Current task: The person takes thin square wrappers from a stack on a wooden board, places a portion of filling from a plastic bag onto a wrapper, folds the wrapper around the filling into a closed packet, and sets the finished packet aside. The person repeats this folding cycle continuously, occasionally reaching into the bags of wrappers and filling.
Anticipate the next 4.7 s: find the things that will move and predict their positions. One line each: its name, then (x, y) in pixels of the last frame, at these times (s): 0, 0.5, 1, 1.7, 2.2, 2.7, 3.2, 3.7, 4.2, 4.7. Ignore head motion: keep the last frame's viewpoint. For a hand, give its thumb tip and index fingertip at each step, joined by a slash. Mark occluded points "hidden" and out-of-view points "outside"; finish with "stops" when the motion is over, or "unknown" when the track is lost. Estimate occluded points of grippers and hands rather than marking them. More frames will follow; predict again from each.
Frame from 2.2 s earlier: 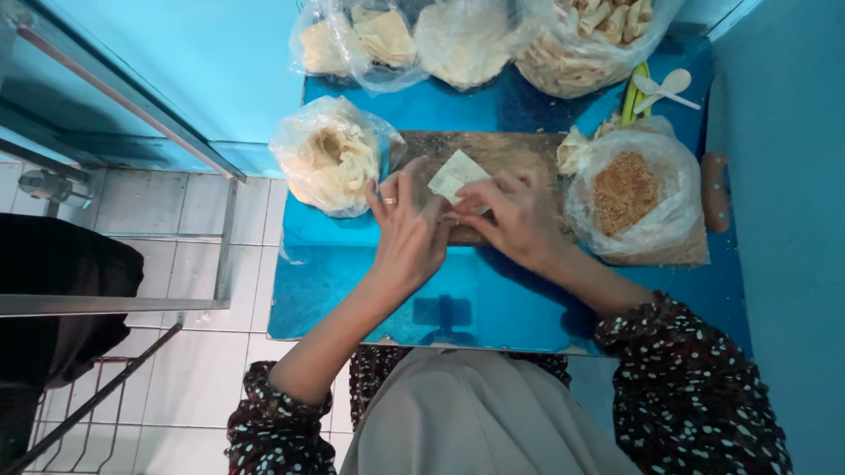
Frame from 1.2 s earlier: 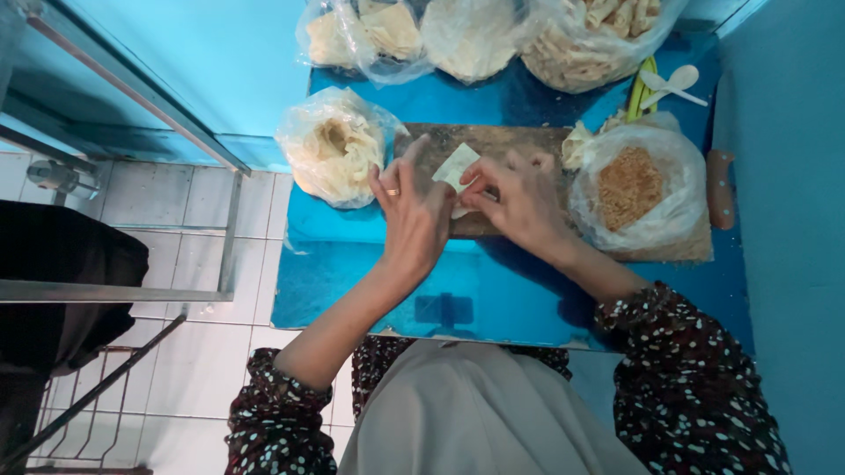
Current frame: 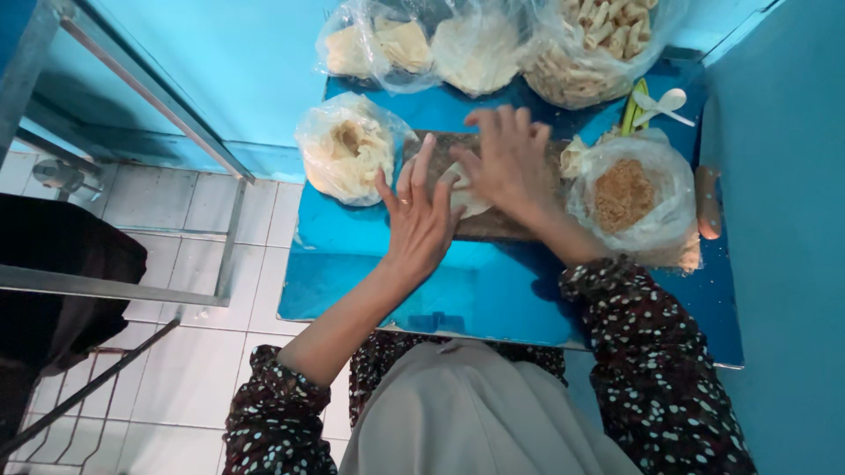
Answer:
left hand: (458, 206)/(451, 171) (457, 204)/(459, 191) (477, 226)/(477, 203) (451, 214)/(435, 213) (446, 208)/(434, 199) (441, 207)/(436, 196) (443, 204)/(438, 191) (452, 204)/(454, 197) (456, 211)/(463, 197) (452, 216)/(452, 211)
right hand: (457, 151)/(469, 120) (500, 111)/(516, 68) unknown

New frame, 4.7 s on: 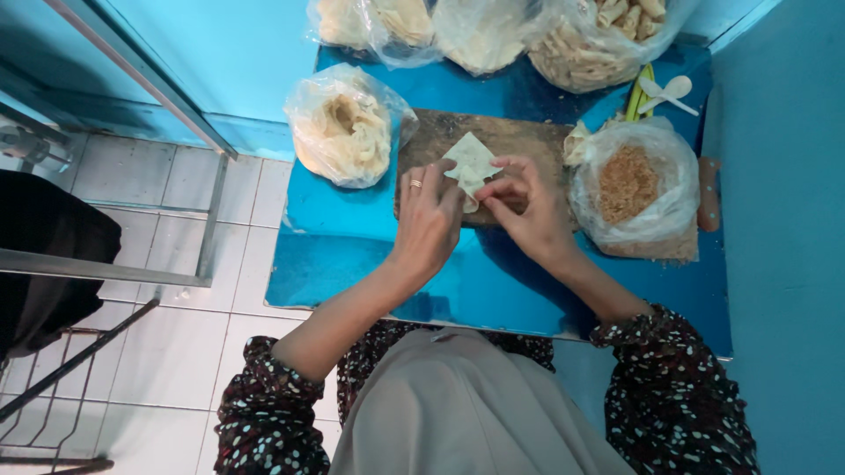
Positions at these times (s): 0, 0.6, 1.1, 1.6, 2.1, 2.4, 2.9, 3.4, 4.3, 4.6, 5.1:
thin pale wrapper: (470, 197) (469, 189) (470, 185) (469, 185) (466, 185) (466, 188) (467, 182) (483, 170) (509, 173) (492, 182) hidden
left hand: (458, 203)/(458, 197) (456, 189)/(450, 186) (453, 188)/(448, 187) (460, 191)/(454, 183) (453, 195)/(453, 183) (452, 192)/(453, 185) (462, 189)/(457, 183) (452, 163)/(458, 134) (459, 186)/(453, 184) (461, 188)/(455, 186) (475, 186)/(466, 178)
right hand: (488, 201)/(495, 165) (474, 193)/(480, 169) (479, 194)/(481, 179) (477, 190)/(480, 177) (476, 189)/(484, 179) (476, 193)/(480, 178) (476, 184)/(480, 170) (480, 168)/(483, 145) (529, 166)/(525, 139) (518, 173)/(518, 140) (706, 58)/(766, 2)

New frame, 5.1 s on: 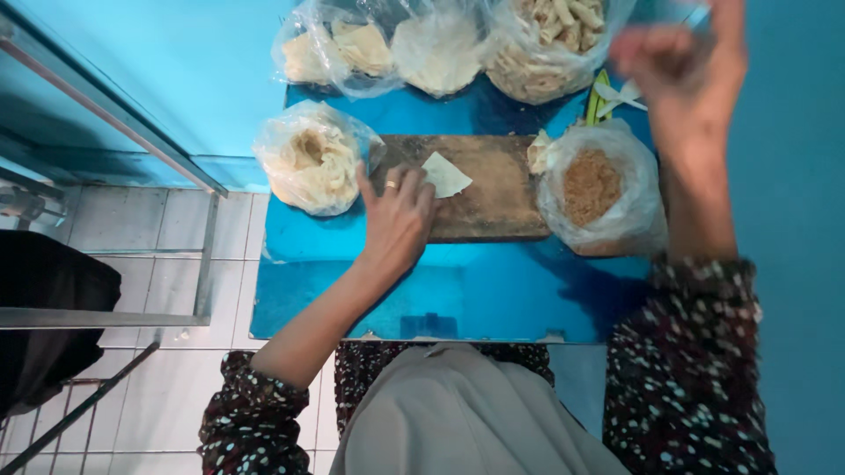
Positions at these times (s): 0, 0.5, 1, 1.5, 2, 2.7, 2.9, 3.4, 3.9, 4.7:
thin pale wrapper: (445, 175) (447, 201) (433, 213) (406, 212) (401, 201) (413, 211) (417, 212) (418, 212) (404, 219) (415, 211)
left hand: (433, 204)/(424, 197) (427, 214)/(429, 207) (406, 231)/(416, 215) (377, 225)/(371, 210) (382, 216)/(377, 213) (377, 215)/(376, 207) (385, 217)/(385, 209) (400, 214)/(398, 206) (386, 223)/(391, 209) (407, 221)/(407, 201)
right hand: (621, 67)/(661, 14) (571, 208)/(566, 163) (568, 206)/(565, 162) (409, 216)/(410, 161) (398, 218)/(388, 190) (454, 181)/(445, 145) (567, 162)/(577, 125) (581, 184)/(595, 147) (413, 212)/(405, 187) (430, 212)/(426, 179)

